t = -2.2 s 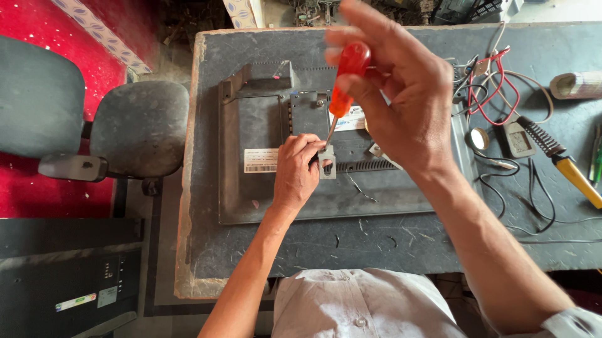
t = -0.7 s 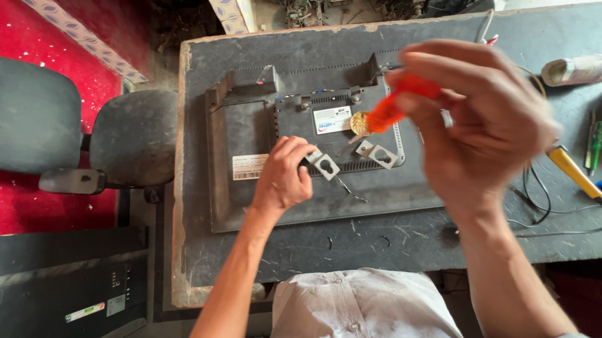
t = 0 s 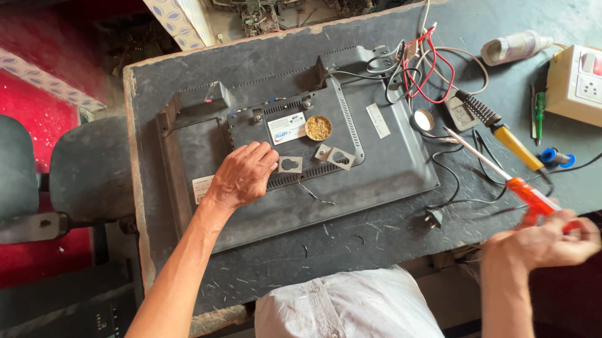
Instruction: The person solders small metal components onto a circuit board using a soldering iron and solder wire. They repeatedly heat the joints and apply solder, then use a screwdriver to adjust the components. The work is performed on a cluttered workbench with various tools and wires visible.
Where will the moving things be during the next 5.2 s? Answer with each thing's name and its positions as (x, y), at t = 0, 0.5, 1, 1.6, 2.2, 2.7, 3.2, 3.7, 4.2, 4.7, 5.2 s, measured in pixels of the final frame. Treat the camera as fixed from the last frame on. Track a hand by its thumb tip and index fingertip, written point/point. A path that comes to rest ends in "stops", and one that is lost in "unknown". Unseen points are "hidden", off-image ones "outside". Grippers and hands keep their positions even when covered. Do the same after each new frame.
orange-handled screwdriver: (522, 190) (455, 169) stops
metal keyhole bracket: (290, 164) (284, 150) (278, 156) (360, 184) (402, 215) stops
short thin wire: (314, 195) (314, 195) (314, 195) (314, 195) (314, 195) (314, 195) (314, 195) (314, 195) (304, 190) (292, 181) (288, 181)
left hand: (274, 166)/(268, 164) (278, 157)/(263, 166) (278, 194)/(276, 190) (364, 246)/(367, 242) (271, 170)/(259, 192) (272, 170)/(251, 195) (272, 169)/(252, 193) (271, 168)/(253, 192) (274, 187)/(267, 177) (273, 198)/(283, 172) (281, 183)/(284, 164)
right hand: (569, 210)/(576, 216) (453, 194)/(464, 191) (321, 180)/(290, 158) (368, 200)/(369, 185) (342, 203)/(343, 198) (287, 166)/(296, 190) (291, 164)/(296, 187) (340, 213)/(342, 202) (318, 197)/(319, 194) (295, 186)/(296, 181) (290, 186)/(289, 178)

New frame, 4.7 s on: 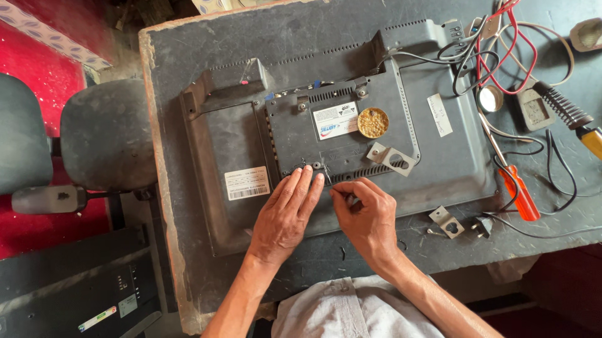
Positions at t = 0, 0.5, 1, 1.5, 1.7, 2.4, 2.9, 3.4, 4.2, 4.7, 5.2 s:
yellow soldering iron: (592, 140) (592, 140) (592, 140) outside outside (448, 150) (440, 170) (407, 185) (400, 180) (393, 173) (384, 167)
short thin wire: (331, 186) (326, 186) (333, 192) (341, 200) (336, 198) (335, 199) (335, 199) (336, 199) (333, 197) (332, 195) (328, 196)
left hand: (307, 201)/(320, 174) (317, 187)/(322, 166) stops
right hand: (335, 192)/(336, 186) (328, 191)/(327, 183) (425, 186)/(422, 180) outside outside (467, 144)/(458, 140) (464, 168)/(451, 153) (413, 181)/(410, 169) (407, 179)/(404, 168) (402, 171)/(393, 161) (394, 168)/(382, 157)

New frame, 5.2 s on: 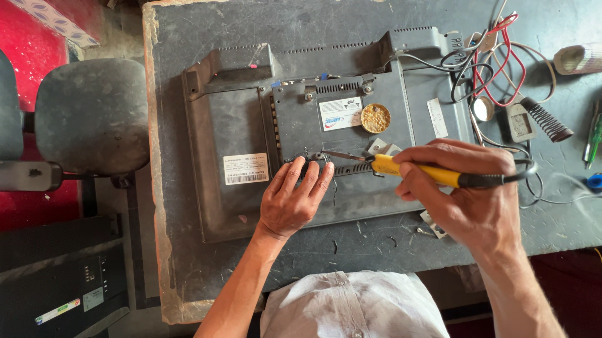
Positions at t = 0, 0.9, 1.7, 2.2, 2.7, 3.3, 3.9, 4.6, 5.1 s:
yellow soldering iron: (397, 166) (387, 155) (394, 155) (393, 155) (391, 157) (387, 157) (425, 157) (439, 184) (428, 188)
left hand: (319, 179)/(331, 162) (319, 178)/(329, 162) (326, 172)/(321, 159) (325, 171)/(321, 159) (324, 170)/(320, 159) (324, 170)/(320, 159) (328, 168)/(322, 150) (335, 184)/(343, 163) (322, 185)/(329, 168)
right hand: (409, 168)/(397, 156) (395, 154)/(385, 147) (408, 153)/(397, 145) (406, 150)/(396, 143) (402, 154)/(391, 144) (398, 156)/(389, 148) (429, 145)/(420, 133) (454, 181)/(449, 169) (440, 187)/(433, 175)

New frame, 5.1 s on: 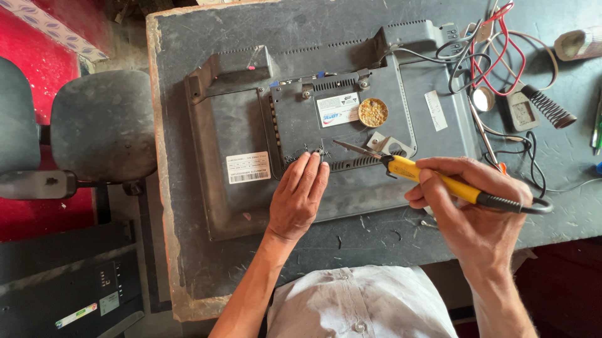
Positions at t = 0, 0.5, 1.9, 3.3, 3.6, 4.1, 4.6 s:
yellow soldering iron: (418, 173) (417, 173) (401, 174) (388, 158) (387, 157) (398, 155) (398, 153)
right hand: (429, 172)/(422, 160) (428, 172)/(423, 161) (411, 172)/(403, 163) (394, 153)/(389, 144) (392, 153)/(386, 146) (414, 147)/(403, 137) (409, 146)/(398, 138)

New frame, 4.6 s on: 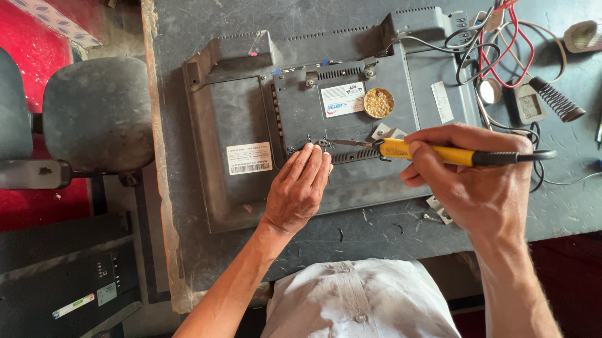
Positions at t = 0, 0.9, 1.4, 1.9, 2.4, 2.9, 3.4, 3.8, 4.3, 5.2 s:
yellow soldering iron: (409, 150) (391, 145) (408, 150) (400, 161) (393, 161) (382, 160) stops
right hand: (421, 144)/(410, 135) (395, 138)/(388, 135) (420, 140)/(413, 132) (414, 159)/(403, 148) (403, 158)/(393, 149) (389, 159)/(384, 150) (388, 156)/(380, 147) (393, 157)/(385, 149) (389, 154)/(381, 147) (385, 152)/(378, 145)

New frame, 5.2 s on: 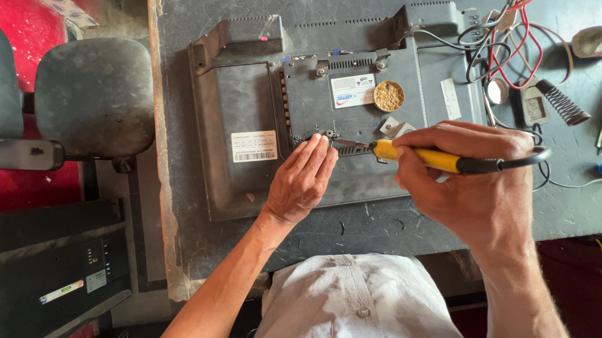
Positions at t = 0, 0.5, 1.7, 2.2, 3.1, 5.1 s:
yellow soldering iron: (399, 152) (398, 151) (389, 143) (424, 139) (403, 154) (598, 148)
left hand: (328, 163)/(331, 148) (328, 163)/(331, 148) (326, 161)/(331, 147) (323, 164)/(329, 140) (326, 163)/(330, 148) (320, 142)/(312, 131)
right hand: (405, 146)/(398, 138) (406, 145)/(398, 138) (391, 141)/(387, 136) (433, 130)/(428, 120) (410, 150)/(402, 141) outside/(601, 151)

